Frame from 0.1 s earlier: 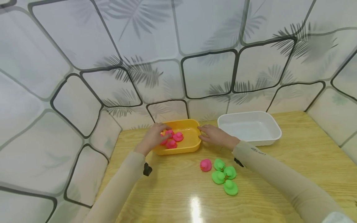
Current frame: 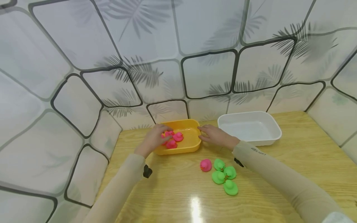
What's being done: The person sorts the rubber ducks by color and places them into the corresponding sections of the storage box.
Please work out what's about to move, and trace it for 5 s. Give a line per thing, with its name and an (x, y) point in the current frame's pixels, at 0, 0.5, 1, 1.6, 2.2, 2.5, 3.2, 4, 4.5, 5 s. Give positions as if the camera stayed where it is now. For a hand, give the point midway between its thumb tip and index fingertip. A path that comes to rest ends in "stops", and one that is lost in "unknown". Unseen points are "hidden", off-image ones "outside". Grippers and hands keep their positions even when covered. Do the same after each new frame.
pink rubber duck: (206, 165) (206, 165) (206, 165) (206, 165) (207, 165) (205, 165) (199, 170) (194, 166) (191, 155) (188, 145)
left hand: (173, 134) (181, 143) (190, 154) (201, 163) (206, 166) (204, 166) (202, 170) (196, 166) (192, 154) (189, 144)

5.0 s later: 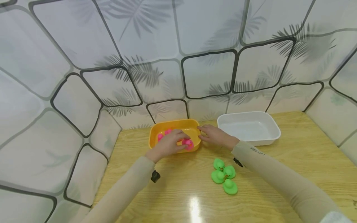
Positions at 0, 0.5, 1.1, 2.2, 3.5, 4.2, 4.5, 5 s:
left hand: (189, 144) (184, 138) (182, 138) (188, 140) (210, 139) (218, 136) stops
right hand: (198, 132) (198, 132) (198, 132) (206, 132) (227, 146) (232, 160) (230, 167) (230, 173)

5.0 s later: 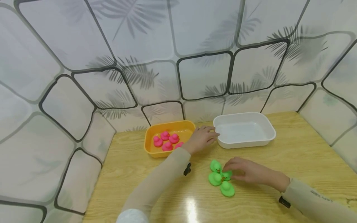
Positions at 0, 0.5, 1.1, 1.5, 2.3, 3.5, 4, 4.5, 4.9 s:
green rubber duck: (226, 175) (228, 175) (233, 171) (242, 153) (248, 129) (251, 120) (251, 119) (235, 124) (235, 124)
right hand: (227, 175) (227, 175) (230, 169) (239, 152) (246, 130) (248, 118) (248, 118) (250, 119) (249, 122)

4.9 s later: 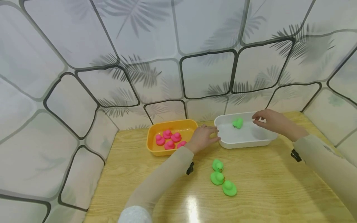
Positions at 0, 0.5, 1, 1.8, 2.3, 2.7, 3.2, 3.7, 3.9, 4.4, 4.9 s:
green rubber duck: (230, 188) (230, 188) (230, 188) (230, 188) (230, 188) (230, 188) (230, 188) (229, 189) (230, 190) (235, 185) (244, 167)
right hand: (252, 121) (251, 127) (248, 136) (242, 151) (236, 163) (231, 175) (227, 183) (226, 186) (226, 188) (232, 183) (242, 164)

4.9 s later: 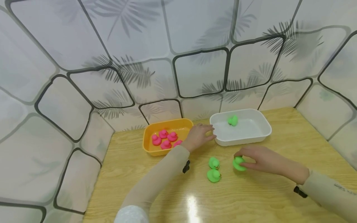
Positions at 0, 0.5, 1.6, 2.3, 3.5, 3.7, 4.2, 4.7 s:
green rubber duck: (239, 164) (242, 149) (246, 128) (250, 121) (242, 121) stops
right hand: (237, 161) (240, 147) (244, 126) (247, 119) (238, 134) (236, 137) (231, 146) (226, 155)

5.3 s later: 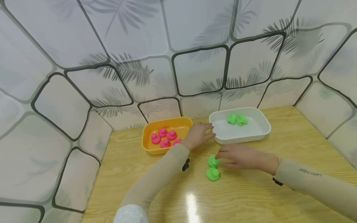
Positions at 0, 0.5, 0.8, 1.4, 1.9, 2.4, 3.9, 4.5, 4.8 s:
green rubber duck: (213, 161) (212, 161) (212, 161) (214, 162) (216, 166) (223, 168) (239, 128) (229, 134) (229, 134)
right hand: (219, 162) (215, 166) (214, 165) (215, 165) (215, 167) (221, 169) (237, 128) stops

